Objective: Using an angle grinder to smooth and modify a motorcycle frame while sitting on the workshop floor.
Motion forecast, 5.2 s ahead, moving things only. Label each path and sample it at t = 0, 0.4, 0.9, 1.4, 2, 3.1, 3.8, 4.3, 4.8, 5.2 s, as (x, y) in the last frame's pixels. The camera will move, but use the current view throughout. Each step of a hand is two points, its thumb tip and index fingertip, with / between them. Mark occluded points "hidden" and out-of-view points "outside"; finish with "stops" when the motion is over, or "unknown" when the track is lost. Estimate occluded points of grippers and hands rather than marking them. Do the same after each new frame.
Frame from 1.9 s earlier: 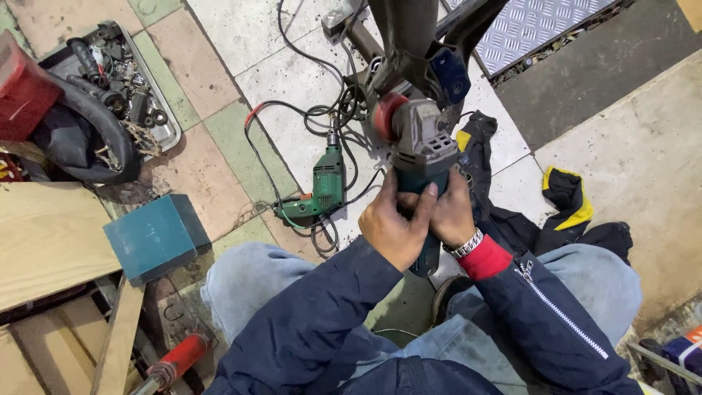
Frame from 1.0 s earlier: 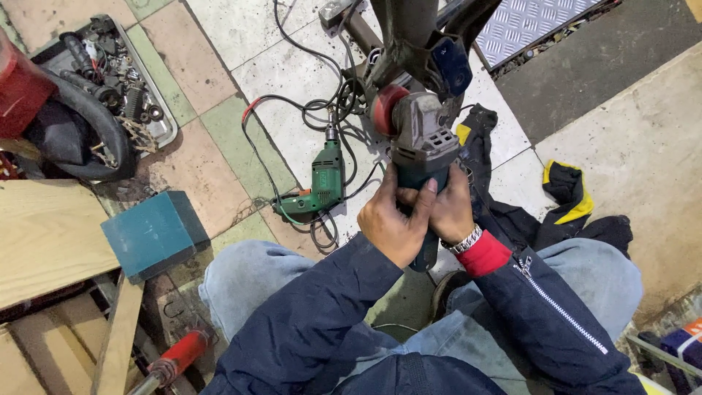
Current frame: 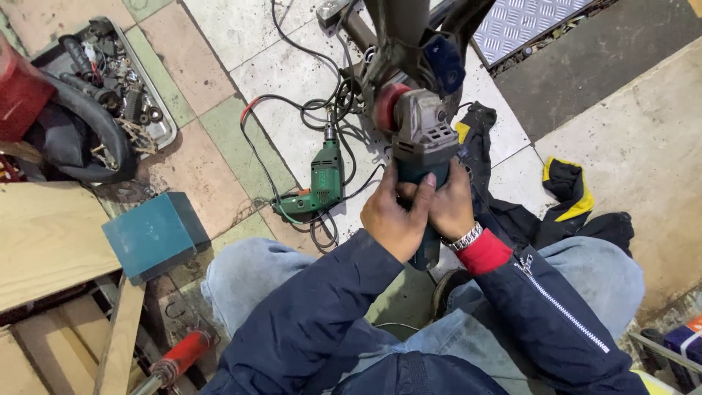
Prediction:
teal and silver angle grinder: (423, 154) (442, 162) (435, 154) (439, 141) (443, 136) (441, 142) (439, 144) stops
left hand: (434, 180)/(393, 155) (455, 175)/(415, 166) (457, 159)/(421, 152) (462, 143)/(419, 139) (459, 142)/(427, 138) (460, 144)/(415, 138) (460, 149)/(414, 145) (460, 152)/(412, 147) (468, 149)/(417, 143) (462, 152)/(420, 140)
right hand: (410, 182)/(425, 169) (426, 179)/(447, 164) (425, 164)/(438, 156) (432, 154)/(445, 136) (438, 142)/(452, 120) (436, 149)/(447, 131) (429, 156)/(444, 139) (433, 155)/(442, 146) (429, 159)/(442, 140) (437, 156)/(450, 132)

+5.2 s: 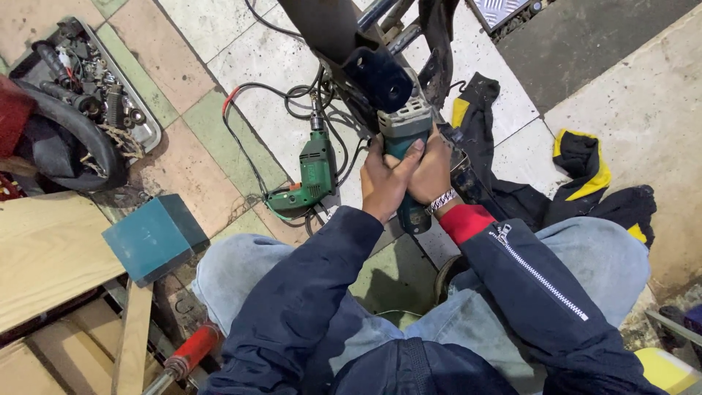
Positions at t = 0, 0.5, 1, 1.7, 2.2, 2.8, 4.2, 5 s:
teal and silver angle grinder: (406, 135) (404, 138) (407, 145) (405, 138) (406, 137) (396, 146) (407, 157) (402, 152)
left hand: (429, 144)/(391, 130) (428, 150)/(392, 137) (424, 150)/(389, 144) (419, 141)/(384, 137) (416, 142)/(380, 136) (422, 156)/(386, 145) (423, 166)/(403, 165) (412, 157)/(396, 159)
right hand: (408, 147)/(423, 118) (408, 151)/(424, 124) (402, 152)/(418, 135) (402, 137)/(411, 129) (405, 134)/(414, 122) (397, 154)/(408, 136) (407, 180)/(435, 144) (399, 170)/(428, 135)

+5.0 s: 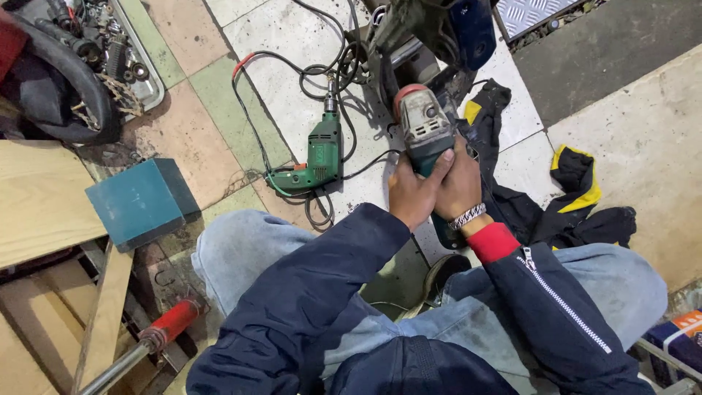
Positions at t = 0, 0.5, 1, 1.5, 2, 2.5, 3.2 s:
right hand: (419, 166)/(451, 134) (433, 172)/(456, 145) (431, 171)/(449, 147) (428, 170)/(442, 147) (426, 170)/(437, 151) (420, 169)/(428, 153) (417, 168)/(420, 158)

